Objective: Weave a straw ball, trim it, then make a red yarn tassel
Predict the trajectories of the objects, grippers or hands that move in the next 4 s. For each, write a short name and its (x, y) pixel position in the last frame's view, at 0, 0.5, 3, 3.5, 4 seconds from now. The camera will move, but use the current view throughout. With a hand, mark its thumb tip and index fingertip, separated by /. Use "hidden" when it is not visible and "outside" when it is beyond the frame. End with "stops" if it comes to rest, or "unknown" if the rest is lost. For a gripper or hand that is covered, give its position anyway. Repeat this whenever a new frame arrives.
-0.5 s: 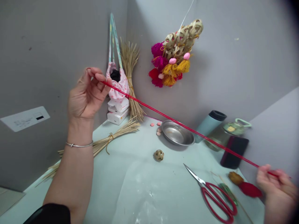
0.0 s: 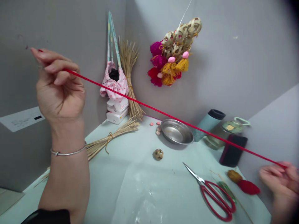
red yarn strand bundle: (173, 118) (187, 164) (235, 140) (228, 125) (207, 159)
left hand: (40, 61)/(30, 40) (160, 93)/(168, 103) (168, 126)/(165, 128) (154, 98)/(156, 103) (180, 112)/(174, 120)

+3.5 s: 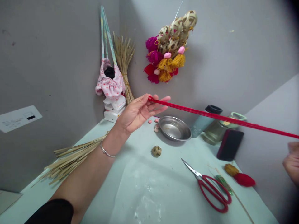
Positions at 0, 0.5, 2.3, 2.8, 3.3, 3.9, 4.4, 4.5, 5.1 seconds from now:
red yarn strand bundle: (222, 118) (202, 153) (232, 135) (224, 128) (199, 134) (195, 147) (192, 158) (192, 159) (194, 152)
left hand: (150, 94)/(152, 99) (175, 108)/(170, 115) (189, 136)/(183, 137) (176, 122)/(177, 124) (172, 112)/(177, 115) (192, 143)/(189, 145) (209, 154)/(197, 156) (208, 155)/(197, 155) (207, 152)/(196, 140)

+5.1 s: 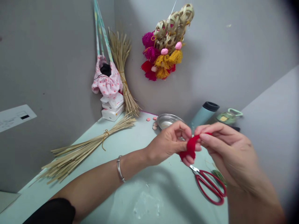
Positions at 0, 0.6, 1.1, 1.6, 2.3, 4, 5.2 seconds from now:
red yarn strand bundle: (191, 147) (181, 134) (177, 131) (178, 127) (182, 172) (155, 185) (151, 182)
red yarn ball: (242, 174) (242, 174) (242, 174) (242, 174) (242, 174) (207, 177) (161, 197)
left hand: (203, 147)/(192, 136) (182, 129)/(185, 128) (177, 126)/(179, 128) (179, 124)/(179, 127) (184, 168)/(181, 168) (156, 176)/(155, 183) (154, 183)/(152, 184)
right hand: (199, 135)/(205, 135) (190, 131)/(189, 131) (185, 132)/(182, 130) (179, 134)/(182, 130) (184, 177)/(184, 177) (199, 179)/(193, 174) (160, 182)/(156, 187)

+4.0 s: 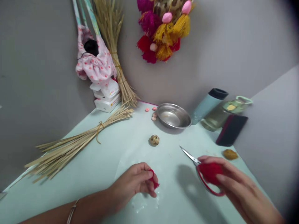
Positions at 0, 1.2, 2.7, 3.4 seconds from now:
red yarn strand bundle: (154, 180) (148, 177) (156, 190) (156, 196)
red yarn ball: (211, 172) (159, 196) (170, 199) (169, 205)
left hand: (155, 172)/(153, 179) (152, 179)/(149, 179) (162, 189)/(156, 192) (158, 200)/(156, 189)
right hand: (203, 174)/(196, 168) (159, 178)/(154, 184) (161, 193)/(158, 193) (162, 194)/(158, 192)

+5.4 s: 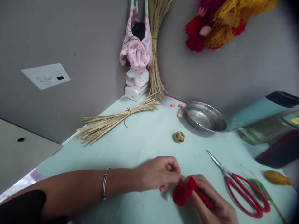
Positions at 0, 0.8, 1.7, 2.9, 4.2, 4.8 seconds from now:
red yarn strand bundle: (183, 192) (172, 191) (183, 183) (179, 175) (167, 160) (167, 157)
red yarn ball: (205, 200) (194, 209) (208, 199) (210, 200) (236, 207) (236, 207)
red-handled scissors: (235, 183) (235, 183) (235, 183) (235, 183) (239, 181) (261, 209)
left hand: (180, 182)/(179, 178) (186, 172)/(180, 170) (195, 182)/(183, 178) (192, 198)/(187, 170) (183, 168)/(175, 171) (182, 160)/(175, 166)
right hand: (189, 189)/(183, 184) (186, 193)/(174, 185) (189, 188)/(186, 178) (191, 187)/(190, 188) (236, 182)/(231, 176) (246, 209)/(240, 178)

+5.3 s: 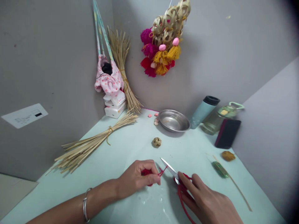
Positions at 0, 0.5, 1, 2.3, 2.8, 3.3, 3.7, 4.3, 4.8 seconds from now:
red yarn strand bundle: (148, 174) (148, 171) (150, 178) (152, 193) (153, 181) (154, 182) (152, 182) (154, 190) (151, 189)
red yarn ball: (183, 181) (183, 181) (233, 170) (228, 160) stops
red-handled scissors: (180, 184) (196, 169) stops
left hand: (162, 178)/(159, 186) (157, 163)/(153, 172) (165, 177)/(160, 186) (165, 188)/(160, 198) (166, 191)/(159, 187) (167, 184)/(161, 188) (166, 191)/(160, 190) (165, 178)/(163, 183) (162, 175)/(159, 181)
right hand: (184, 189)/(179, 175) (196, 173)/(194, 166) (228, 164)/(227, 160) (165, 189)/(165, 200) (165, 188)/(165, 192) (165, 181)/(166, 185) (162, 184)/(163, 187) (169, 187)/(163, 185) (166, 189)/(163, 182)

